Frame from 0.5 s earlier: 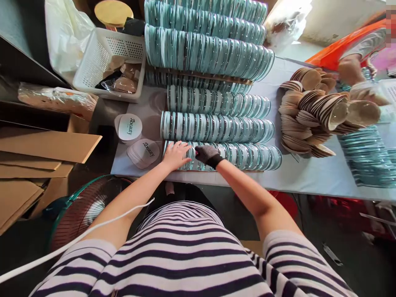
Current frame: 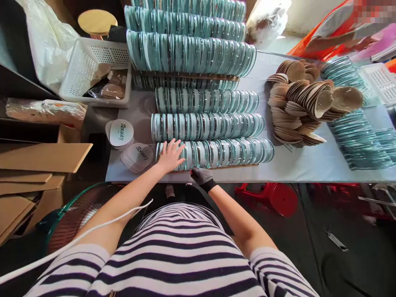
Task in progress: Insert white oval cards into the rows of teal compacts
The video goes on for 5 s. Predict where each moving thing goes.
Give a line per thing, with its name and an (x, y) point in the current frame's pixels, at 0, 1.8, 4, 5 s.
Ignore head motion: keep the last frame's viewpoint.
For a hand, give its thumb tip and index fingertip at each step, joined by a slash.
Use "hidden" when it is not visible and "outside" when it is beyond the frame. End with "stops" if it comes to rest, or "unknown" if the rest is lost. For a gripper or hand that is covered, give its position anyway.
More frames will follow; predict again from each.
left hand: (185, 158)/(187, 145) (209, 159)/(209, 144) (233, 158)/(231, 142) (239, 158)/(239, 144)
right hand: (192, 168)/(193, 168) (214, 147)/(214, 145) unknown

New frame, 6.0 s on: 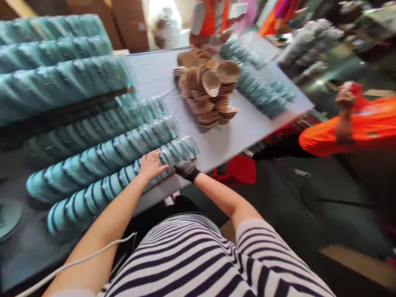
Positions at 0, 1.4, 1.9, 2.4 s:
left hand: (166, 165)/(160, 152) (177, 160)/(171, 146) (181, 159)/(174, 143) (188, 155)/(181, 141)

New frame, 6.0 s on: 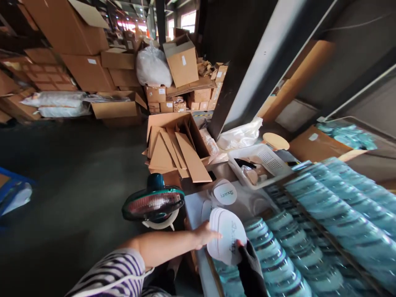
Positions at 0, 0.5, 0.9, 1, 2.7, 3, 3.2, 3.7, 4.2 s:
stack of white oval cards: (225, 236) outside outside outside outside outside outside outside outside
right hand: (238, 239)/(236, 231) outside unknown

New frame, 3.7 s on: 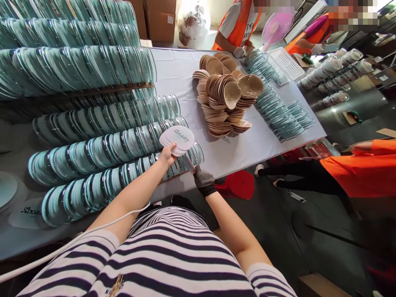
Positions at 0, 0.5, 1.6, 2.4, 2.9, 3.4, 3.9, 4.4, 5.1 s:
stack of white oval cards: (177, 140) (177, 140) (165, 141) (164, 142) (165, 143) (151, 146) (149, 146) (150, 147) (137, 155)
white oval card: hidden hidden (199, 147) (179, 163) hidden hidden hidden hidden hidden
white oval card: hidden hidden hidden hidden hidden (186, 145) (169, 170) hidden hidden
left hand: (176, 143)/(175, 138) (177, 143)/(176, 139) (166, 146)/(164, 140) (164, 145)/(162, 140) (165, 146)/(163, 141) (152, 151)/(149, 146) (150, 149)/(148, 145) (152, 150)/(150, 145) (143, 156)/(141, 151)
right hand: (194, 171)/(194, 168) (191, 166)/(190, 166) (196, 160)/(197, 157) (180, 169)/(180, 169) unknown

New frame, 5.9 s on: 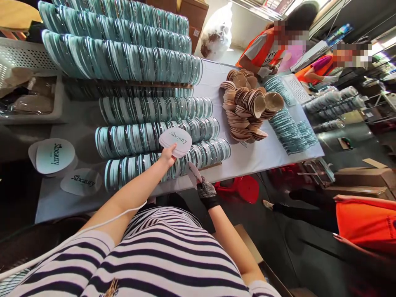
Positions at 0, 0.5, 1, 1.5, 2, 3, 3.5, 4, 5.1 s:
stack of white oval cards: (176, 142) (176, 141) (177, 143) (178, 145) (165, 141) (165, 143) (160, 149) (146, 145) (149, 147)
white oval card: (195, 172) (190, 163) hidden hidden hidden hidden hidden hidden hidden
white oval card: hidden hidden hidden hidden hidden hidden (166, 145) (173, 185) hidden
left hand: (177, 143)/(175, 139) (177, 144)/(176, 139) (178, 144)/(176, 140) (179, 147)/(177, 142) (166, 144)/(163, 140) (165, 146)/(162, 141) (166, 151)/(164, 146) (147, 146)/(144, 141) (150, 149)/(149, 144)
right hand: (196, 178)/(196, 176) (194, 169)/(193, 170) (189, 170)/(187, 173) (196, 147)/(197, 140) (202, 168)/(203, 165) (178, 170)/(176, 175) (175, 151)/(176, 144) (178, 191)/(177, 185) (167, 153)/(169, 148)

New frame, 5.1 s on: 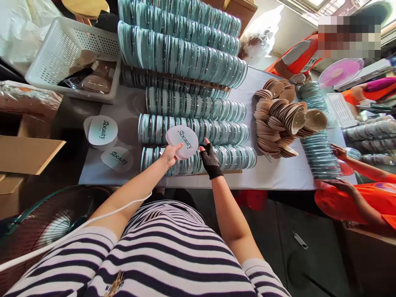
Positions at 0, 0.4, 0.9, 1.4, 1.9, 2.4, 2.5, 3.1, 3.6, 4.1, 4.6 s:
stack of white oval cards: (182, 142) (174, 148) (171, 143) (169, 140) (170, 142) (167, 139) (170, 141) (156, 142) (154, 139) (147, 139) (151, 138)
white oval card: hidden (189, 144) (180, 170) hidden hidden hidden hidden hidden hidden hidden hidden
white oval card: hidden hidden hidden hidden hidden hidden hidden (187, 155) (169, 167) hidden hidden
left hand: (184, 144)/(182, 139) (178, 148)/(176, 143) (172, 142)/(170, 137) (169, 141)/(168, 137) (169, 141)/(168, 138) (169, 140)/(167, 136) (172, 142)/(170, 138) (158, 143)/(155, 139) (153, 141)/(153, 138) (150, 142)/(151, 136) (149, 140)/(150, 136)
right hand: (198, 151)/(198, 147) (195, 154)/(195, 149) (179, 176)/(180, 169) (180, 172)/(180, 172) (176, 164)/(176, 168) (176, 163)/(174, 169) (180, 160)/(179, 160) (188, 167)/(189, 160) (166, 175)/(168, 168) (164, 170)/(166, 170) (165, 169)/(164, 170)

